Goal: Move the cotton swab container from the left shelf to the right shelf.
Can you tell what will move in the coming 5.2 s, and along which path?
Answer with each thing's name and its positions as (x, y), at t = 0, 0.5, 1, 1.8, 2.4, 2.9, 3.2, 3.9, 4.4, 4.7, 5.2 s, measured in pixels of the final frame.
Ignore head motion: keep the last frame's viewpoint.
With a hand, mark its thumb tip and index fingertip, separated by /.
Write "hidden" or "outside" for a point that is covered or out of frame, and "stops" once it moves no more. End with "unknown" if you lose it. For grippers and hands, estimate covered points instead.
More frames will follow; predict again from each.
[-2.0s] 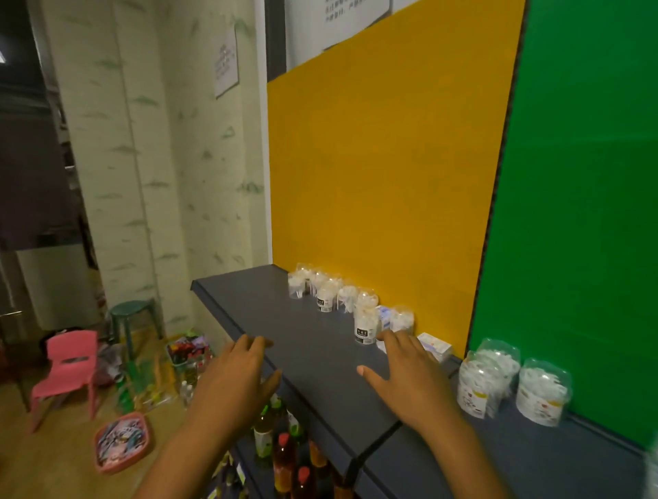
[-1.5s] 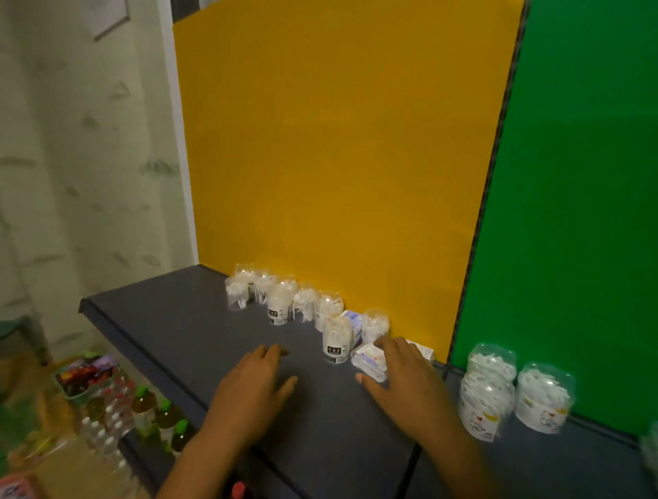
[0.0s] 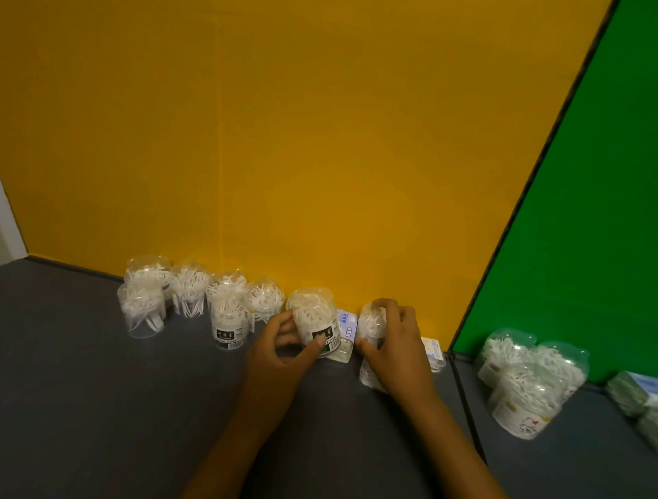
clear cotton swab container with black label: (318, 326) (313, 323) (395, 358) outside outside outside outside outside outside stops
clear cotton swab container with black label: (372, 324) (394, 314) (503, 372) outside outside outside outside outside outside outside outside
left hand: (322, 339)/(300, 309) (318, 340)/(299, 310) (396, 385)/(381, 344) outside outside outside outside outside outside outside outside
right hand: (356, 337)/(374, 302) (383, 328)/(408, 281) (490, 392)/(514, 335) outside outside outside outside outside outside outside outside

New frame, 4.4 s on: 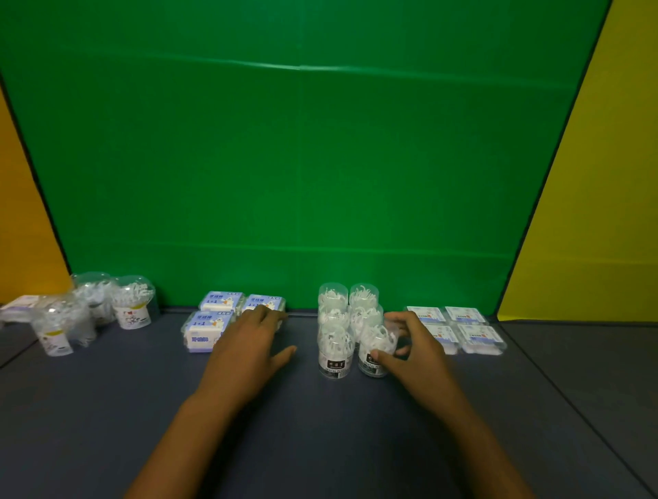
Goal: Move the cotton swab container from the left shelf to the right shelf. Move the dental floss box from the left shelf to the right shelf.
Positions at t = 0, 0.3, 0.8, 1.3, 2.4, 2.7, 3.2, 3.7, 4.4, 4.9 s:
flat dental floss box: (23, 308) (23, 308) (23, 308) (23, 308) (23, 308) (23, 308) (23, 308) (25, 308) (32, 315) (6, 313)
left hand: (299, 341)/(286, 305) (295, 354)/(288, 322) (230, 351)/(223, 315) outside outside outside outside outside outside outside
right hand: (371, 354)/(384, 318) (367, 357)/(377, 319) (313, 329)/(327, 298) (1, 425)/(60, 357) outside outside outside outside/(0, 287) outside/(21, 288) outside

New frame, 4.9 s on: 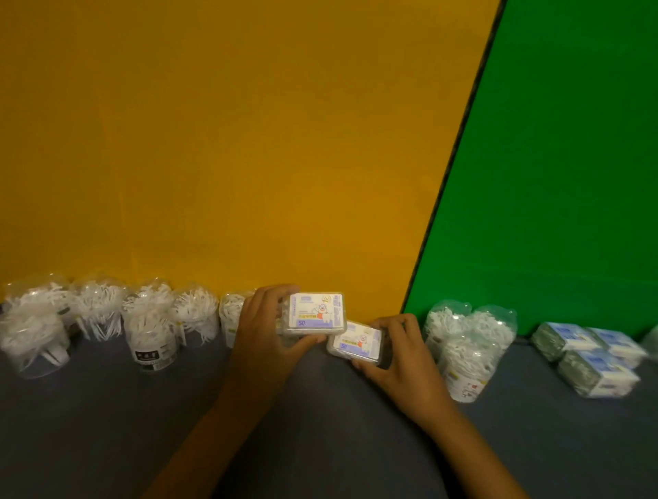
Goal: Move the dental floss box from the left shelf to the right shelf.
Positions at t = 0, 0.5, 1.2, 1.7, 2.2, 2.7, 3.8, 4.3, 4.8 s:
flat dental floss box: (314, 314) (403, 366) outside outside outside outside outside outside outside
flat dental floss box: (357, 343) (497, 395) outside outside outside outside outside outside outside
left hand: (326, 331)/(299, 287) (426, 411)/(393, 336) outside outside outside outside outside outside outside
right hand: (353, 358)/(371, 325) (519, 443)/(544, 386) unknown

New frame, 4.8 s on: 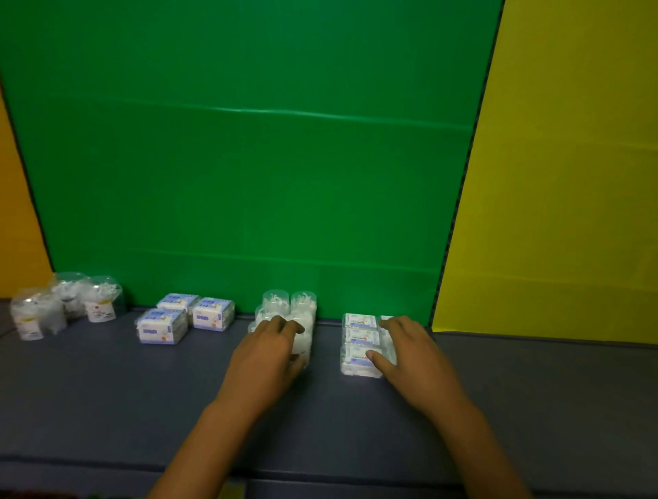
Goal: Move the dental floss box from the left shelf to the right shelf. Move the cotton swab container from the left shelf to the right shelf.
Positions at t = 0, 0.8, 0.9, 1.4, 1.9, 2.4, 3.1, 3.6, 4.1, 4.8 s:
left hand: (310, 350)/(305, 319) outside outside outside outside outside outside outside outside outside
right hand: (367, 346)/(378, 315) outside outside outside outside outside outside outside outside outside

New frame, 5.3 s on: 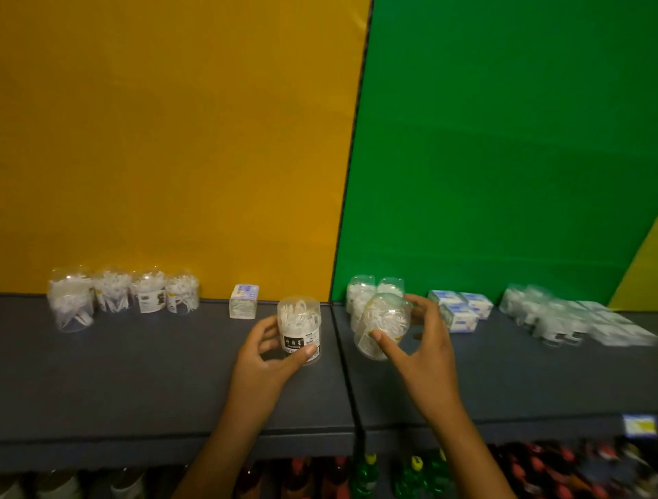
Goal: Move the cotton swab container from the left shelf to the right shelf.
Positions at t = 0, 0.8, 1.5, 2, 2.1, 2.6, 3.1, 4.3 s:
clear cotton swab container with black label: (299, 329) (369, 318) (366, 290) (475, 303) (509, 311) (614, 348) (595, 340) (632, 352)
clear cotton swab container with yellow-white label: (382, 326) (428, 321) (398, 314) stops
left hand: (312, 351)/(293, 318) (381, 334)/(357, 305) (376, 306)/(352, 284) (477, 319)/(450, 291) (508, 328)/(480, 297) (607, 367)/(575, 326) (592, 357)/(564, 328) (581, 341)/(549, 313)
right hand: (374, 335)/(403, 299) (427, 324)/(451, 293) (397, 316)/(411, 288) (512, 327)/(513, 301) (547, 337)/(548, 310) (652, 367)/(648, 341) (626, 342)/(628, 323) (621, 330)/(606, 303)

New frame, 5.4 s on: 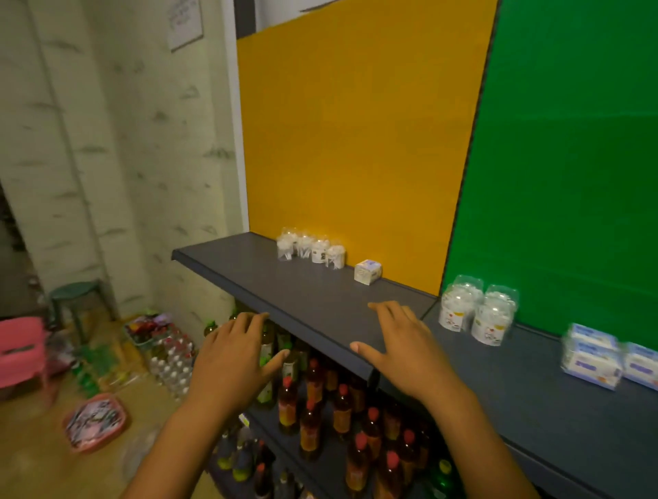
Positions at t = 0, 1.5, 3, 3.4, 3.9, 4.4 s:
clear cotton swab container with black label: (285, 248) (285, 248) (290, 241) (289, 239) (295, 240) (316, 274)
clear cotton swab container with yellow-white label: (335, 257) (335, 257) (336, 259) (335, 259) (343, 267) (383, 321)
left hand: (291, 345)/(269, 307) (271, 245)/(269, 232) (287, 239)/(286, 230) (286, 236)/(286, 230) (290, 238)/(289, 230) (305, 273)/(313, 265)
right hand: (350, 337)/(369, 297) (291, 245)/(305, 231) (317, 252)/(326, 235) (316, 252)/(326, 234) (318, 257)/(336, 242) (347, 309)/(373, 288)

